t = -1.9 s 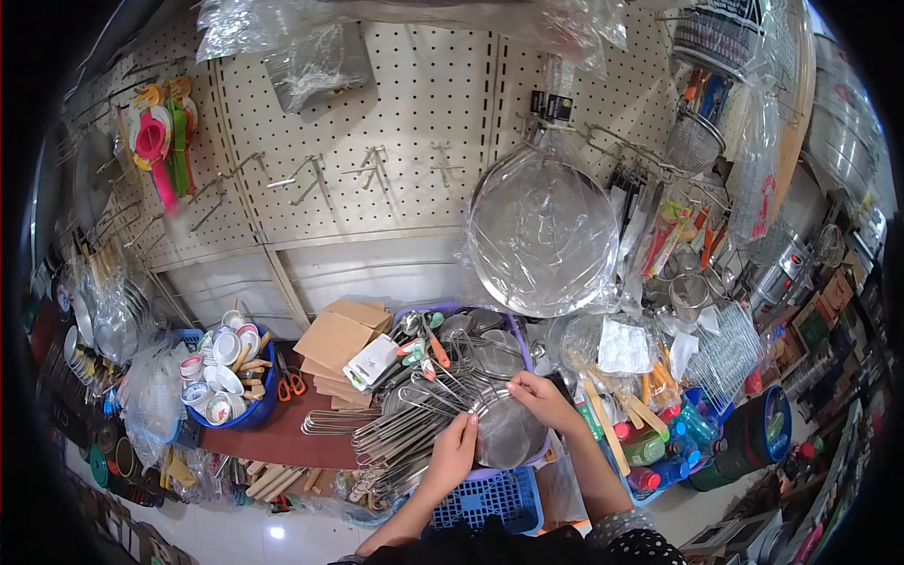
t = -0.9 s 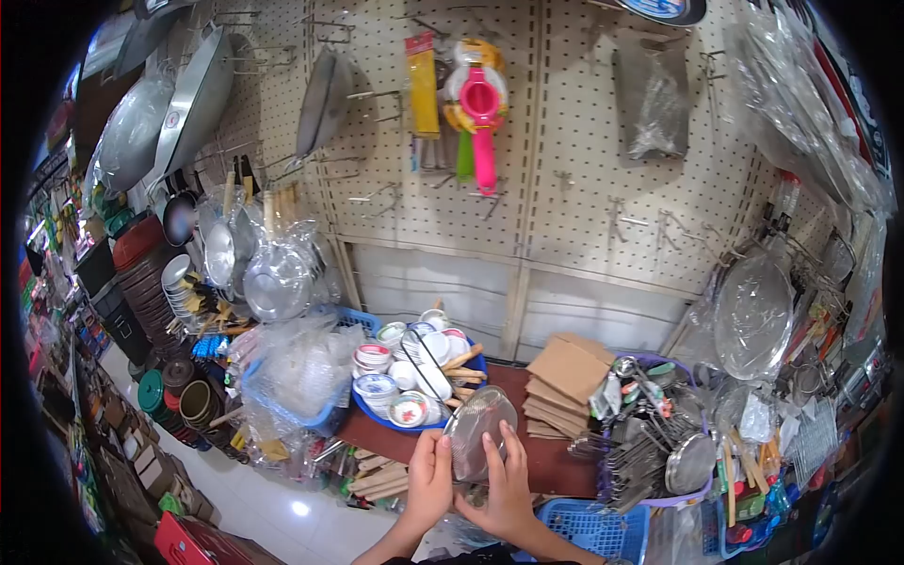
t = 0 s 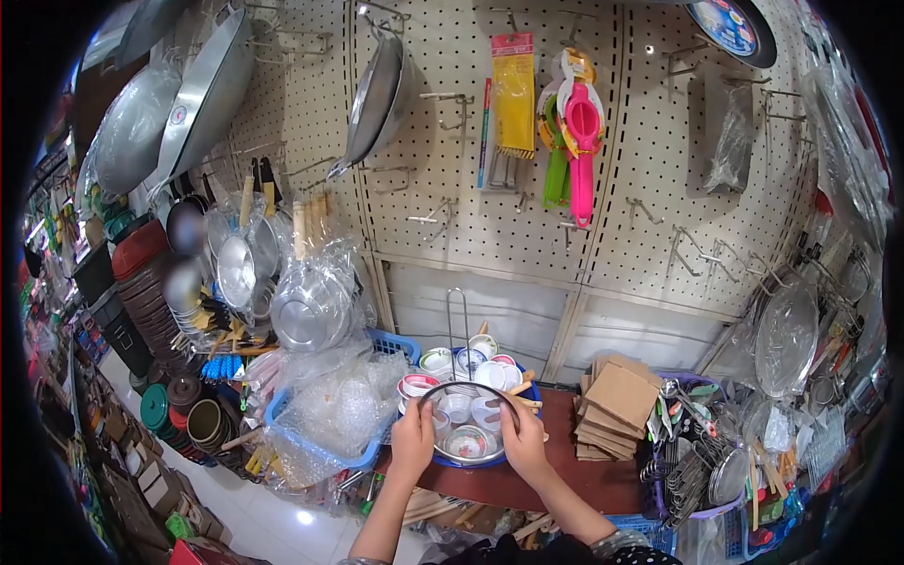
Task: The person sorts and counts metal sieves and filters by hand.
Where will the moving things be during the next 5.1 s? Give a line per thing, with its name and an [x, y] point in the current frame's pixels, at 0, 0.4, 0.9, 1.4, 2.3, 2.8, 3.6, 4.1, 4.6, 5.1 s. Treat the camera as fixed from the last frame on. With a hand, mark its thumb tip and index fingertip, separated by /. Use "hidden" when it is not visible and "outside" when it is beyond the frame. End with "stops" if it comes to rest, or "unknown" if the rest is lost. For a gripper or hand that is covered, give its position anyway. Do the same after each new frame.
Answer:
round metal mesh sieve with wire handle: [465, 420] [403, 348] [380, 301] [392, 290] [414, 275] stops
left hand: [428, 405]/[427, 404] [370, 331]/[367, 338] [354, 289]/[350, 293] [366, 279]/[363, 282] [390, 266]/[390, 266] [399, 279]/[386, 264] [628, 498]/[633, 490] [742, 472]/[746, 467] [732, 440]/[741, 443] [725, 447]/[749, 449]
right hand: [499, 412]/[499, 391] [435, 336]/[436, 328] [410, 294]/[414, 287] [422, 284]/[425, 277] [437, 266]/[444, 266] [437, 295]/[453, 290] [625, 502]/[635, 497] [732, 497]/[740, 493] [712, 489]/[745, 468] [720, 487]/[744, 464]

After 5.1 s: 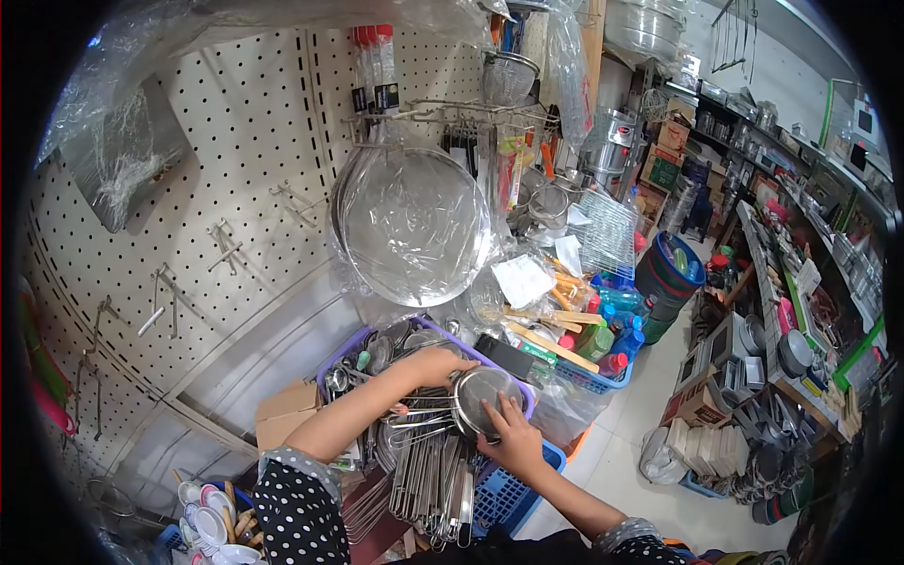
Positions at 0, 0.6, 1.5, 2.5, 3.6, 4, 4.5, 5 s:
round metal mesh sieve with wire handle: [487, 400] [475, 387] outside hidden [118, 523] [112, 502] stops
left hand: [450, 387]/[484, 364] [442, 374]/[454, 350] outside unknown
right hand: [480, 438]/[483, 400] [491, 426]/[495, 391] [362, 545]/[353, 533] unknown

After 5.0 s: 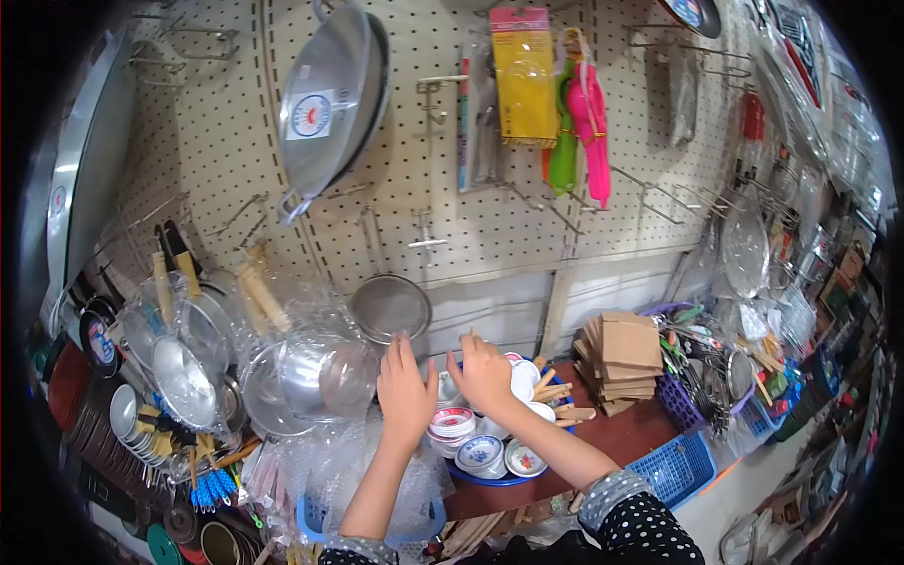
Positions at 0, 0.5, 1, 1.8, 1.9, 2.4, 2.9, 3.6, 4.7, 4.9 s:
round metal mesh sieve with wire handle: [739, 376] [739, 376] [739, 376] [736, 374] [737, 373] [739, 372] [741, 370] [754, 323] [530, 401] [455, 408]
left hand: [432, 366]/[403, 336] [606, 429]/[603, 403] [760, 375]/[761, 364] [729, 354]/[740, 356] [727, 354]/[739, 356] [721, 362]/[740, 355] [723, 362]/[742, 352] [742, 318]/[745, 305] [496, 408]/[486, 398] [412, 410]/[400, 404]
right hand: [450, 356]/[465, 347] [614, 427]/[624, 410] [758, 383]/[762, 378] [735, 397]/[750, 367] [736, 396]/[751, 366] [737, 394]/[752, 364] [740, 392]/[754, 361] [763, 353]/[766, 318] [575, 382]/[551, 363] [495, 382]/[474, 364]

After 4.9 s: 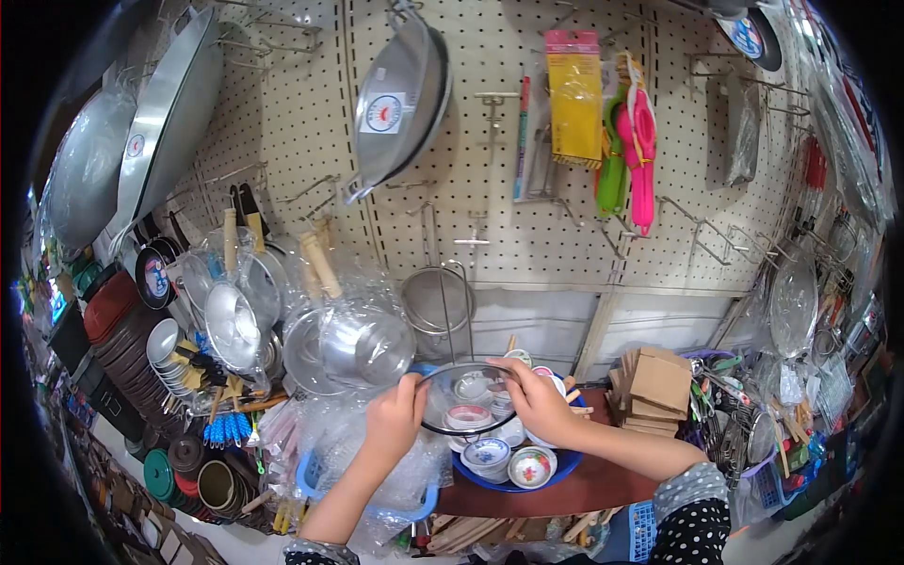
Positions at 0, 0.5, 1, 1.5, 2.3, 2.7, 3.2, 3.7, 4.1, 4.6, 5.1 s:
round metal mesh sieve with wire handle: [466, 398] [432, 343] [438, 323] [436, 302] [443, 299] stops
round metal mesh sieve with wire handle: [760, 439] [760, 439] [760, 439] [760, 439] [760, 439] [760, 439] [760, 439] [764, 436] [765, 434] [773, 426] [798, 414]
left hand: [426, 390]/[416, 382] [398, 329]/[388, 328] [406, 309]/[400, 306] [401, 289]/[401, 286] [442, 313]/[425, 296] [567, 387]/[583, 354] [738, 421]/[756, 406] [767, 424]/[768, 417] [768, 430]/[766, 419] [762, 411]/[772, 412] [784, 401]/[790, 397]
right hand: [508, 382]/[491, 359] [462, 320]/[466, 311] [466, 304]/[471, 296] [457, 292]/[471, 295] [461, 312]/[481, 309] [572, 390]/[589, 361] [753, 431]/[761, 420] [747, 464]/[776, 433] [750, 460]/[777, 429] [762, 459]/[784, 426] [788, 454]/[805, 414]

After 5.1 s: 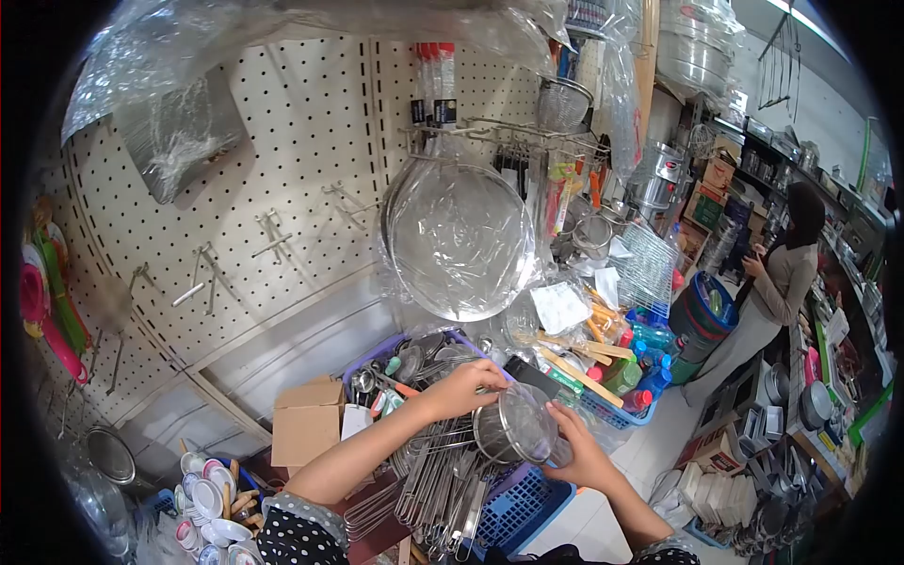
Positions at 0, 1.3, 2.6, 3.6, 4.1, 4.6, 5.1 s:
round metal mesh sieve with wire handle: [525, 421] hidden [109, 468] [109, 458] stops
right hand: [543, 471]/[549, 406] [154, 564]/[145, 550] [111, 450]/[116, 447] [169, 503]/[173, 493] [359, 537]/[361, 513] [518, 464]/[530, 434] [516, 459]/[523, 411]

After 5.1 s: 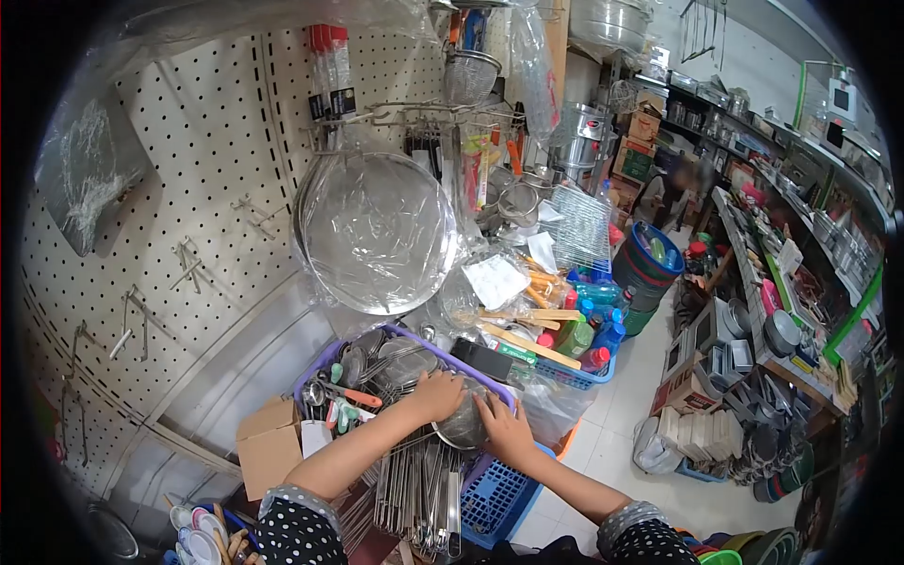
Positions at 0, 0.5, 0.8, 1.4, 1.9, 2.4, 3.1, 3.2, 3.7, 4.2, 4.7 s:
round metal mesh sieve with wire handle: [463, 415] [462, 414] [467, 413] [470, 423] [468, 415] [463, 411] [496, 368] [486, 372] [260, 479] outside hidden
left hand: [464, 395]/[458, 380] [450, 383]/[459, 375] [450, 390]/[469, 378] [451, 410]/[472, 395] [446, 400]/[465, 383] [421, 395]/[438, 378] [455, 344]/[468, 325] [433, 355]/[445, 336] [224, 506]/[215, 486] unknown
right hand: [482, 443]/[476, 394] [471, 454]/[477, 393] [483, 449]/[490, 392] [475, 468]/[485, 425] [471, 453]/[479, 414] [478, 457]/[465, 424] [520, 405]/[520, 356] [524, 402]/[517, 350] [308, 456]/[280, 442] outside unknown

